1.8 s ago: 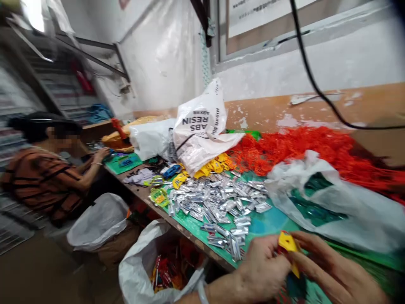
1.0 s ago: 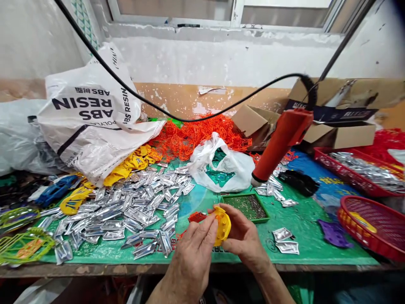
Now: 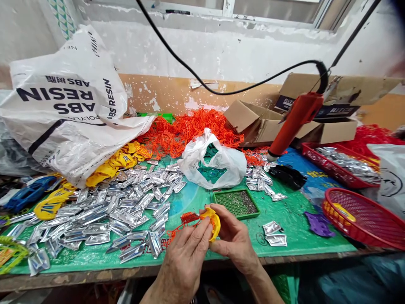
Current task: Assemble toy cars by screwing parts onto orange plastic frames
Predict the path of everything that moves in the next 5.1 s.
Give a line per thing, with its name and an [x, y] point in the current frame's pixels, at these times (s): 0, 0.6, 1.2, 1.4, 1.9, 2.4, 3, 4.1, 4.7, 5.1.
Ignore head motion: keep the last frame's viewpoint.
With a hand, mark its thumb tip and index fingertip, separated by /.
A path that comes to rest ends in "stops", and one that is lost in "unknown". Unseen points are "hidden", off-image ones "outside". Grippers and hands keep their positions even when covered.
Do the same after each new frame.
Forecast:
orange toy car with yellow hood: [204, 223] [201, 237] [189, 260] [190, 264] [196, 264] [205, 258] [213, 256] stops
orange electric screwdriver: [294, 125] [294, 125] [294, 125] [294, 125] [294, 125] [274, 142] [274, 157] stops
left hand: [198, 247]/[213, 226] [196, 249]/[213, 230] [187, 217]/[196, 234] [193, 226]/[199, 236] [206, 239]/[209, 240] [211, 234]/[210, 239] [218, 234]/[218, 237] [219, 233]/[218, 234] stops
right hand: [210, 251]/[213, 209] [200, 248]/[202, 209] [190, 231]/[189, 234] [193, 232]/[195, 239] [262, 190]/[268, 178] [246, 146]/[248, 135] [245, 168]/[248, 160] [242, 171]/[247, 165] [244, 171]/[248, 168] [244, 170]/[249, 171]

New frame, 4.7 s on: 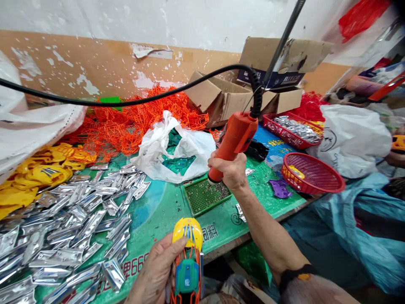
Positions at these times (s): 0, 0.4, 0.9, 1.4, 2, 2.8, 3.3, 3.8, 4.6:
orange electric screwdriver: [232, 147] [233, 146] [233, 147] [232, 147] [265, 143] [246, 170] [248, 171] [250, 180] [249, 143]
right hand: [209, 159]/[213, 155] [208, 159]/[214, 158] [208, 160]/[213, 159] [208, 160]/[213, 155] [219, 171]/[224, 164] [193, 206]/[197, 192] [192, 208]/[197, 178] [190, 213]/[197, 189] [217, 159]/[221, 159]

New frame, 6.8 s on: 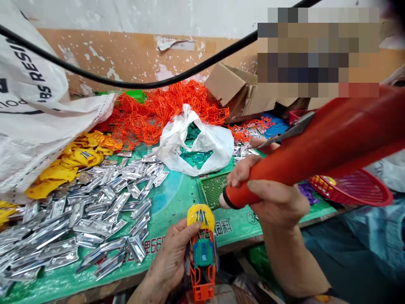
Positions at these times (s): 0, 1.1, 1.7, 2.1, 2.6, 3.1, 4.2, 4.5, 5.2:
orange electric screwdriver: [320, 145] [302, 169] [296, 188] [293, 133] [258, 139] [255, 141] [290, 134] [288, 162] [273, 170]
left hand: [205, 223]/[206, 223] [203, 219]/[204, 220] [203, 221]/[204, 224] [204, 227]/[207, 229] [205, 226]/[207, 228] [204, 226]/[206, 226] [197, 219]/[203, 219] stops
right hand: [248, 180]/[255, 161] [227, 206]/[228, 192] [229, 215]/[236, 183] [250, 150]/[254, 144] [231, 152]/[232, 152] [227, 154]/[231, 152] [244, 157]/[250, 151] [227, 196]/[240, 168] [208, 208]/[218, 166]

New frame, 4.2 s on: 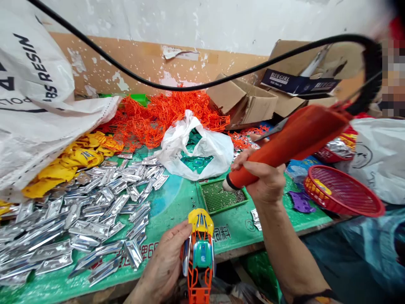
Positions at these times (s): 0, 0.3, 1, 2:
orange toy car with yellow hood: [201, 253] [201, 255] [200, 256] [192, 253]
orange electric screwdriver: [289, 144] [288, 169] [274, 176] [296, 160]
right hand: [245, 163]/[251, 158] [230, 201]/[242, 174] [211, 212]/[221, 171] [232, 187]/[243, 161]

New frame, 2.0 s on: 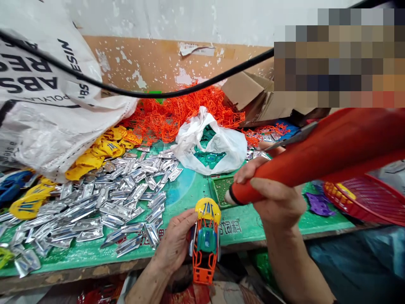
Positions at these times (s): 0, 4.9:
orange electric screwdriver: [320, 154] [292, 134]
left hand: [203, 213]/[209, 212] [207, 200]/[198, 190]
right hand: [250, 178]/[263, 155] [283, 150]/[300, 144]

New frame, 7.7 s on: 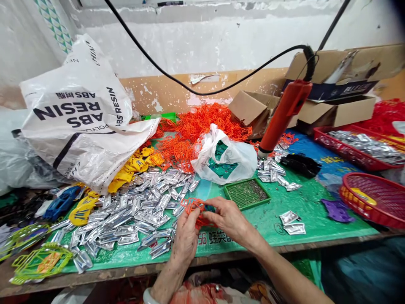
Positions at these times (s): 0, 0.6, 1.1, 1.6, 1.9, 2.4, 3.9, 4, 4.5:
orange plastic car frame: [196, 213] [198, 215] [205, 220] [204, 222] [204, 224] [207, 221] [210, 223] stops
teal plastic car window piece: [209, 209] [214, 215] [218, 214] [215, 220] [215, 224] stops
left hand: [202, 208]/[202, 204] [200, 208]/[202, 205] [205, 212]/[206, 207] [207, 216]/[208, 210] [206, 218]/[207, 212] [215, 222]/[212, 212] [211, 219]/[214, 215] [212, 220]/[215, 215] [219, 224]/[216, 214]
right hand: [205, 213]/[199, 205] [209, 222]/[204, 211] [219, 224]/[214, 196] [218, 227]/[211, 202] [219, 230]/[211, 204] [219, 228]/[214, 213] [220, 232]/[217, 218] [220, 231]/[217, 220] [218, 235]/[217, 217]

